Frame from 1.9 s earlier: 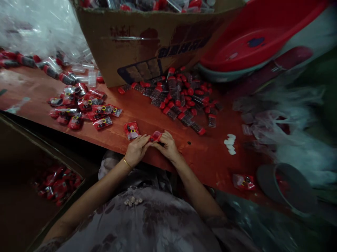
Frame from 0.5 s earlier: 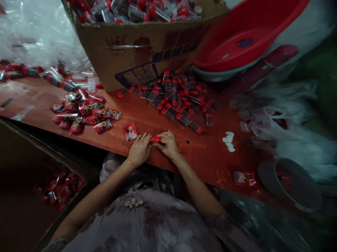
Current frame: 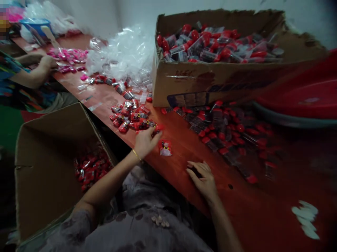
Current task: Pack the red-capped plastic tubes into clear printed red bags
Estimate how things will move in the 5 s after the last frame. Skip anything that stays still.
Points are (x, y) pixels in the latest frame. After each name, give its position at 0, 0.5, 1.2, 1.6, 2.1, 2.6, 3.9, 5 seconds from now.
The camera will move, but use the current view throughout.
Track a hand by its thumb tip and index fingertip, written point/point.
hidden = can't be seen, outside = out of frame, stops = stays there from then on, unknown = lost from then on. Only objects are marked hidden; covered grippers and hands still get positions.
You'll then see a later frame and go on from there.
printed red bag with tube inside: (156, 130) (148, 122) stops
open cardboard box of packed bags: (61, 168) (64, 163) (79, 155) (90, 149) (106, 154) (115, 155) stops
clear printed red bag: (165, 148) (165, 148) (165, 148) (165, 148) (165, 148) (167, 147) (185, 155) (196, 163)
red-capped plastic tube: hidden hidden hidden hidden hidden (219, 159) (228, 163) (212, 183)
left hand: (163, 134)/(162, 133) (108, 144)/(102, 152) (130, 147)/(129, 148) (135, 153)/(134, 155) (140, 170)/(140, 171) (168, 148)/(169, 142) (193, 157)/(186, 156) (203, 159)/(197, 161)
right hand: (188, 170)/(187, 163) (189, 170)/(187, 165) (190, 169)/(188, 165) (191, 166)/(187, 164) (205, 163)/(202, 160) (222, 166)/(216, 155) (192, 159)/(188, 167) (211, 188)/(208, 191)

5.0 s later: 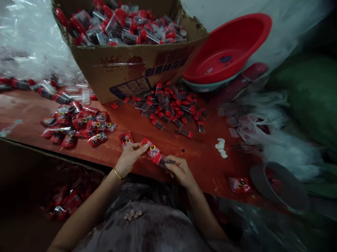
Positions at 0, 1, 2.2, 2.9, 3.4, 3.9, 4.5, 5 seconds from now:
clear printed red bag: (150, 148) (146, 144) (145, 144) (147, 142) (154, 142) (142, 141) (91, 131) (91, 131)
red-capped plastic tube: (164, 161) (155, 152) (153, 153) (152, 148) (157, 145) (144, 143) (91, 131) (91, 131)
clear printed red bag: (126, 139) (126, 139) (126, 139) (126, 139) (126, 139) (126, 139) (128, 141) (138, 143)
left hand: (150, 145)/(149, 147) (157, 148)/(156, 148) (156, 150)/(158, 148) (161, 152)/(161, 148) (159, 151)/(158, 154) (148, 150)/(148, 152) (129, 142)/(128, 133) (140, 144)/(142, 140)
right hand: (165, 164)/(164, 168) (155, 157)/(152, 159) (152, 158)/(148, 159) (153, 156)/(150, 151) (158, 152)/(155, 154) (148, 149)/(152, 150) (164, 142)/(159, 135) (159, 150)/(158, 144)

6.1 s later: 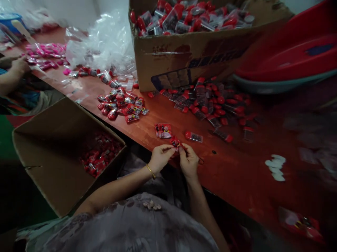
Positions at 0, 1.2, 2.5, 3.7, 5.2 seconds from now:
clear printed red bag: (175, 146) (172, 142) (170, 140) (176, 129) (174, 128)
red-capped plastic tube: (194, 137) (194, 137) (194, 135) (186, 143) (183, 137)
left hand: (178, 148)/(176, 149) (179, 143)/(175, 144) (172, 136)/(172, 140) (185, 131)/(181, 134) (184, 130)/(185, 136)
right hand: (180, 147)/(178, 145) (179, 146)/(175, 145) (195, 140)/(198, 129) (189, 141)/(184, 142) (186, 137)/(183, 140)

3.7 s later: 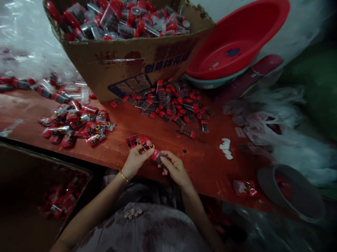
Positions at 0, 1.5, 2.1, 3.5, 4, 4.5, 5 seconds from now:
clear printed red bag: (146, 144) (144, 144) (144, 140) (144, 139) (142, 137) (151, 139) (149, 142)
red-capped plastic tube: (158, 157) (155, 153) (152, 151) (156, 153) (153, 151) (156, 154) (154, 157)
left hand: (154, 149)/(152, 149) (153, 148)/(156, 151) (150, 149)/(153, 147) (151, 147)/(149, 142) (155, 144)/(156, 143) (163, 149)/(163, 148) (162, 150)/(161, 150)
right hand: (161, 157)/(157, 155) (157, 154)/(155, 155) (154, 155)/(150, 155) (156, 158)/(156, 153) (153, 156)/(152, 153) (156, 156)/(152, 154) (157, 156)/(153, 155)

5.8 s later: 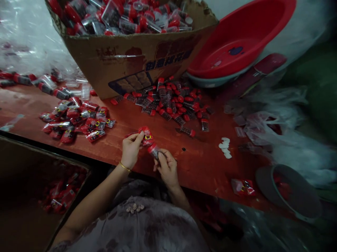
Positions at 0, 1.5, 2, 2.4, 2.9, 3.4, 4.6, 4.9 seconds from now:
clear printed red bag: (145, 136) (151, 139) (145, 134) (143, 143) (152, 154) (154, 150) (141, 139) (142, 141)
red-capped plastic tube: (155, 152) (151, 158) (152, 156) (166, 151) (167, 145) (171, 149) (169, 137) (167, 146)
left hand: (146, 132)/(145, 136) (155, 134)/(153, 135) (147, 129)/(146, 131) (146, 142)/(144, 143) (153, 155)/(150, 158) (156, 149)/(154, 147) (141, 135)/(143, 140) (141, 137)/(142, 142)
right hand: (159, 154)/(155, 154) (154, 161)/(150, 159) (147, 161)/(148, 155) (165, 150)/(168, 148) (167, 146)/(169, 143) (161, 149)/(162, 147) (169, 139)/(171, 133) (168, 149)/(172, 146)

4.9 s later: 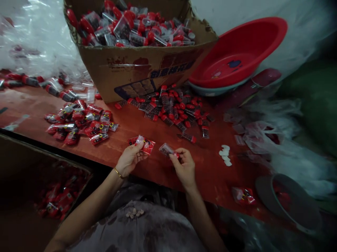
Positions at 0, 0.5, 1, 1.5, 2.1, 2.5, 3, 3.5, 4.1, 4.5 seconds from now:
clear printed red bag: (145, 145) (147, 147) (145, 147) (144, 146) (145, 147) (143, 145) (144, 147) (139, 146) (112, 129) hidden
red-capped plastic tube: (169, 151) (161, 158) (160, 158) (160, 157) (159, 157) (157, 156) (149, 150) (142, 148) (111, 129) hidden
left hand: (145, 141)/(145, 146) (147, 144)/(145, 145) (147, 144)/(144, 145) (145, 144)/(143, 145) (146, 144)/(144, 145) (149, 146)/(146, 145) (151, 148)/(152, 150) (146, 149)/(148, 152) (126, 140)/(120, 148) unknown
right hand: (170, 154)/(174, 152) (162, 160)/(166, 159) (159, 162)/(163, 156) (159, 159)/(161, 156) (158, 159)/(161, 156) (154, 156)/(156, 154) (153, 155)/(153, 148) (146, 153)/(144, 150) (134, 151)/(133, 148) (185, 139)/(188, 132)

